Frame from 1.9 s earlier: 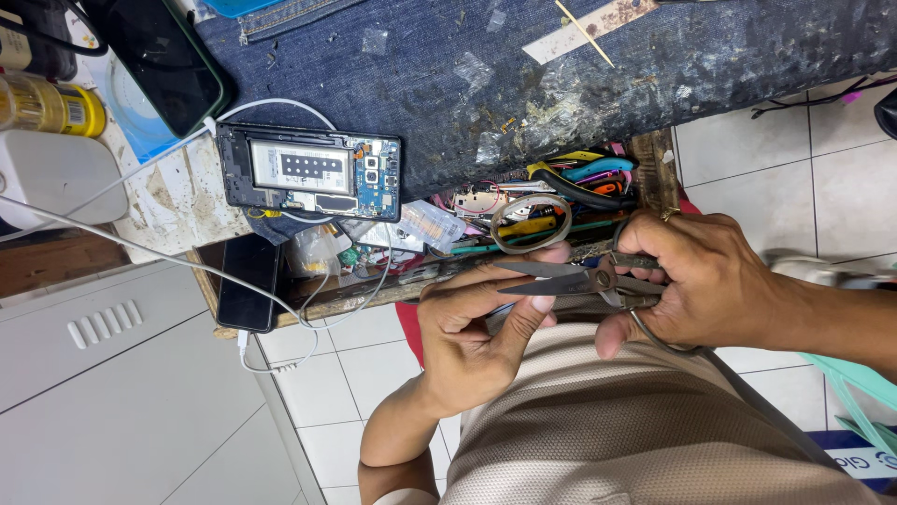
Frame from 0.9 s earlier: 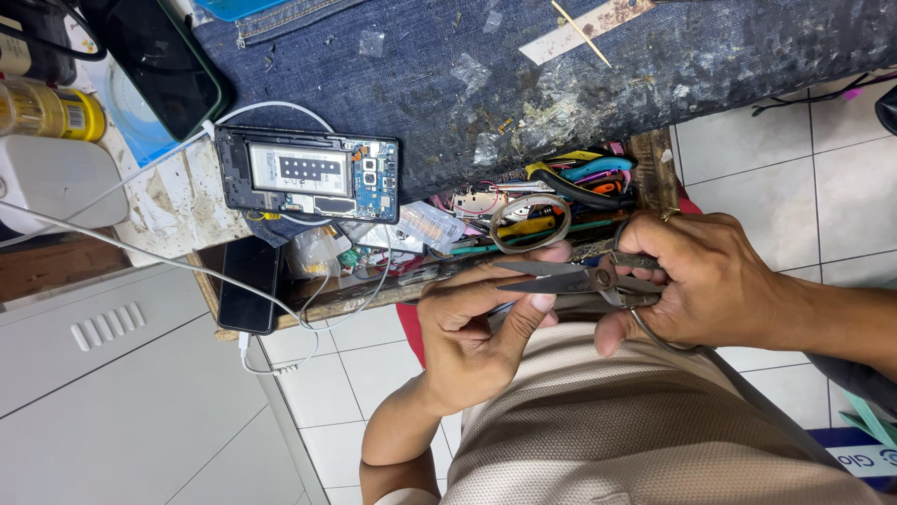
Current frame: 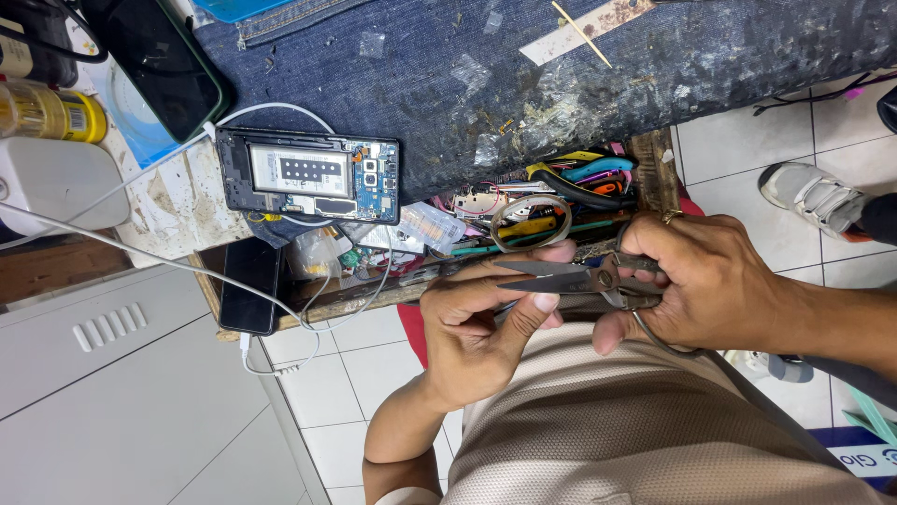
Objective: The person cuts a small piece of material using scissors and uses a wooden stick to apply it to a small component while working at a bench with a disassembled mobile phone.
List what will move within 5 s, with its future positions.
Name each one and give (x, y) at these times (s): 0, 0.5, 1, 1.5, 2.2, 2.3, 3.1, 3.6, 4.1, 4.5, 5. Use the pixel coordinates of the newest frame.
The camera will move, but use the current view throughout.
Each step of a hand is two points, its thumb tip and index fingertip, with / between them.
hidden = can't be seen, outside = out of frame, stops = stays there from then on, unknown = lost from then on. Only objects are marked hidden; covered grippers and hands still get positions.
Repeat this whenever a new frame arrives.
metal scissors: (604, 279) (608, 279) hidden hidden (528, 221) stops
light blue curved tweezers: hidden hidden hidden (588, 276) (512, 287) (520, 273) (551, 261) stops
tiny flex cable component: hidden hidden hidden (596, 189) (453, 235) (471, 228) (505, 245) stops
left hand: (547, 293)/(559, 280) (549, 294)/(560, 281) (578, 272)/(588, 263) (597, 228)/(604, 219) (475, 255)/(469, 235) (480, 252)/(481, 226) (488, 253)/(499, 245) stops

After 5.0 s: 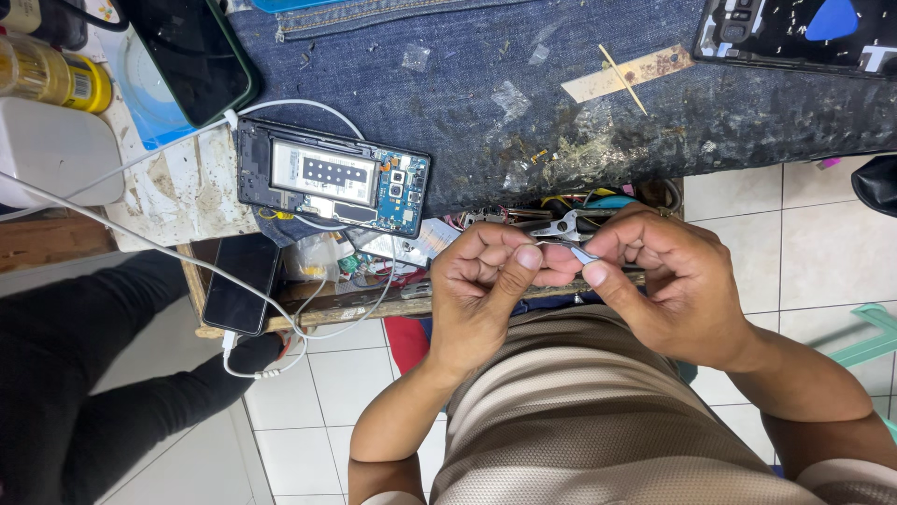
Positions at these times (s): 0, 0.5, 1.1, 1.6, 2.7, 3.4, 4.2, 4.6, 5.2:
light blue curved tweezers: (587, 260) (615, 195) (563, 161) (559, 153) (556, 153) (561, 151) stops
tiny flex cable component: (541, 243) (528, 229) (528, 171) stops
left hand: (528, 250)/(537, 243) (522, 244)/(515, 221) (540, 212)/(522, 171) (541, 210)/(524, 169) (533, 201)/(520, 162) (521, 212)/(524, 170) stops
right hand: (593, 272)/(591, 252) (625, 215)/(631, 196) (585, 201)/(590, 182) (582, 197)/(587, 180) (578, 200)/(581, 183) stops

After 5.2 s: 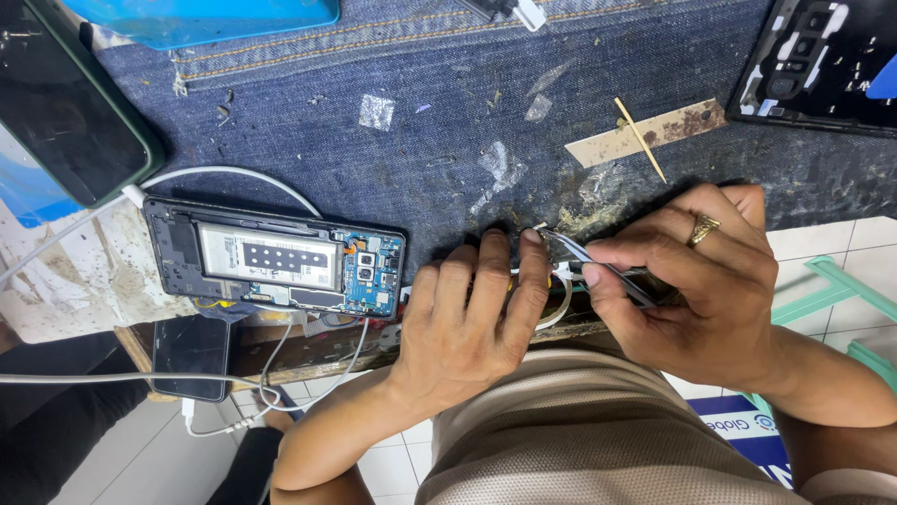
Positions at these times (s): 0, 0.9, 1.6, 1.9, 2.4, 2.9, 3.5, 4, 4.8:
metal scissors: (563, 272) (563, 272) (563, 272) (563, 272) (563, 272) (563, 272) (563, 272) (563, 272) (610, 389)
light blue curved tweezers: (598, 264) (597, 265) (627, 242) (679, 215) (695, 223) (712, 232) stops
tiny flex cable component: (537, 227) (534, 232) (536, 228) (544, 243) (558, 260) (571, 299) (577, 340) (508, 345) (510, 478)
left hand: (522, 288)/(528, 231) (538, 273)/(526, 235) (537, 274)/(530, 233) (541, 285)/(539, 253) (524, 301)/(537, 281) (547, 318)/(544, 276) (548, 339)/(552, 315) (498, 366)/(498, 341) (501, 478)/(493, 481)
right hand: (591, 266)/(597, 250) (589, 269)/(596, 249) (622, 251)/(628, 226) (635, 226)/(649, 200) (588, 253)/(590, 241) (607, 310)/(622, 308) (612, 356)/(625, 345) (641, 264)/(622, 233) (605, 417)/(630, 365)

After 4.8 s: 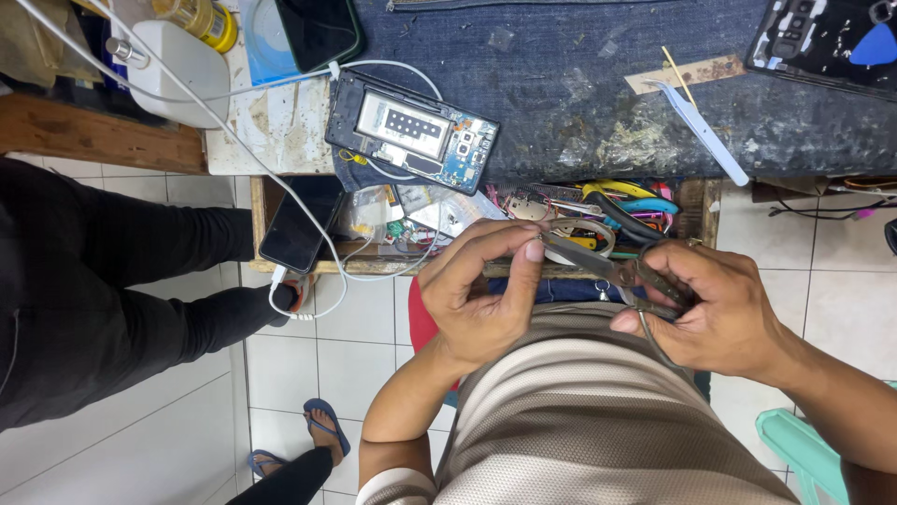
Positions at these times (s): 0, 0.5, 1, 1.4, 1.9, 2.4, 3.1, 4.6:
metal scissors: (622, 274) (628, 272) (641, 253) (637, 252) (636, 249) (636, 251) (639, 256) (647, 256)
tiny flex cable component: (542, 233) (540, 228) (546, 221) stops
left hand: (535, 238)/(531, 227) (529, 244)/(533, 224) (537, 242)/(547, 220) (540, 238)/(547, 218) stops
right hand: (616, 325)/(642, 279) (617, 312)/(660, 261) (623, 277)/(696, 247) (622, 273)/(695, 246) (621, 274)/(695, 247) (625, 278)/(688, 247) (624, 284)/(695, 251) (646, 271)/(704, 250)

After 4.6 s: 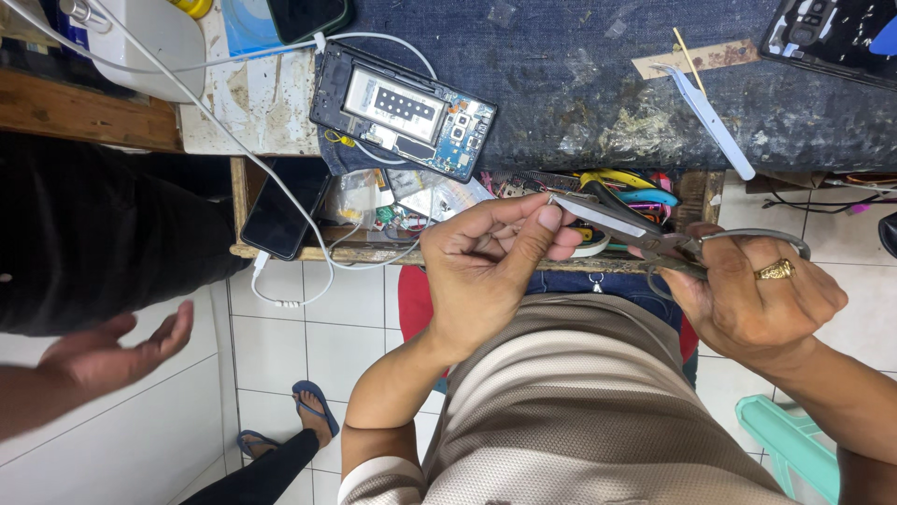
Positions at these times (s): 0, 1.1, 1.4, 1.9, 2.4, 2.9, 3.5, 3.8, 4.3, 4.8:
metal scissors: (655, 244) (608, 205) stops
tiny flex cable component: (551, 199) (601, 235) (612, 249) (615, 253) (614, 252) (612, 256) (617, 263) (617, 261) (617, 263) (621, 256)
left hand: (548, 218)/(554, 197) (588, 249)/(586, 231) (600, 263)/(601, 244) (602, 268)/(603, 248) (603, 270)/(603, 252) (601, 271)/(601, 252) (598, 275)/(604, 260) (601, 273)/(605, 258) (604, 271)/(600, 261) (608, 269)/(603, 255)
right hand: (651, 260)/(712, 239) (625, 238)/(629, 215) (617, 251)/(629, 232) (618, 260)/(632, 242) (618, 260)/(634, 243) (616, 262)/(632, 242) (629, 268)/(640, 251) (631, 269)/(637, 252) (628, 274)/(628, 258) (626, 270)/(626, 257)

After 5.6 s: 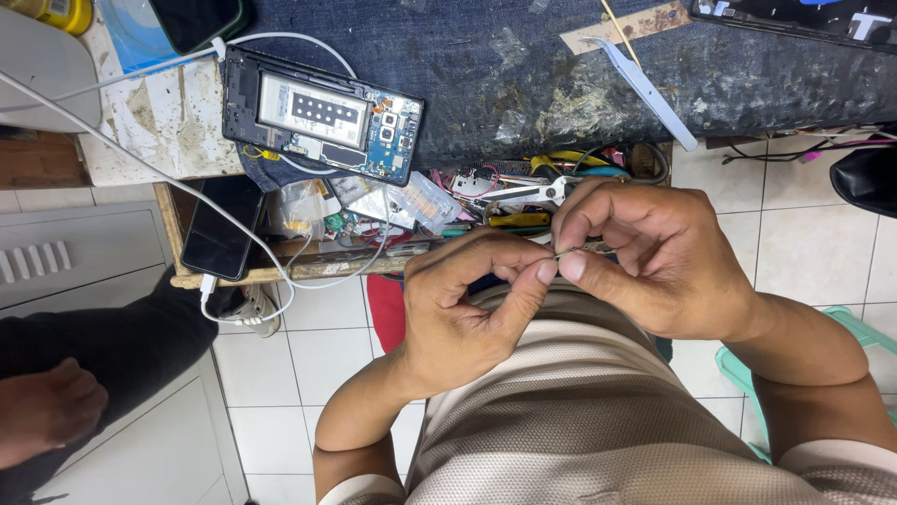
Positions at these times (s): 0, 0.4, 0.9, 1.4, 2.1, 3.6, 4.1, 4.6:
light blue curved tweezers: (649, 94) (649, 94) (649, 94) (649, 94) (649, 94) (620, 79) (584, 91) (556, 110)
tiny flex cable component: (559, 254) (559, 254) (559, 255) (556, 255) (539, 191) (539, 112) stops
left hand: (549, 268)/(544, 253) (549, 268)/(543, 253) (549, 269)/(544, 254) (541, 270)/(538, 260) (521, 202)/(524, 200) (539, 168)/(531, 112) stops
right hand: (568, 264)/(568, 255) (568, 266)/(568, 253) (567, 266)/(570, 257) (569, 265)/(561, 252) (557, 196)/(562, 176) (599, 72)/(620, 59) (589, 91)/(596, 72) (558, 111)/(562, 97)

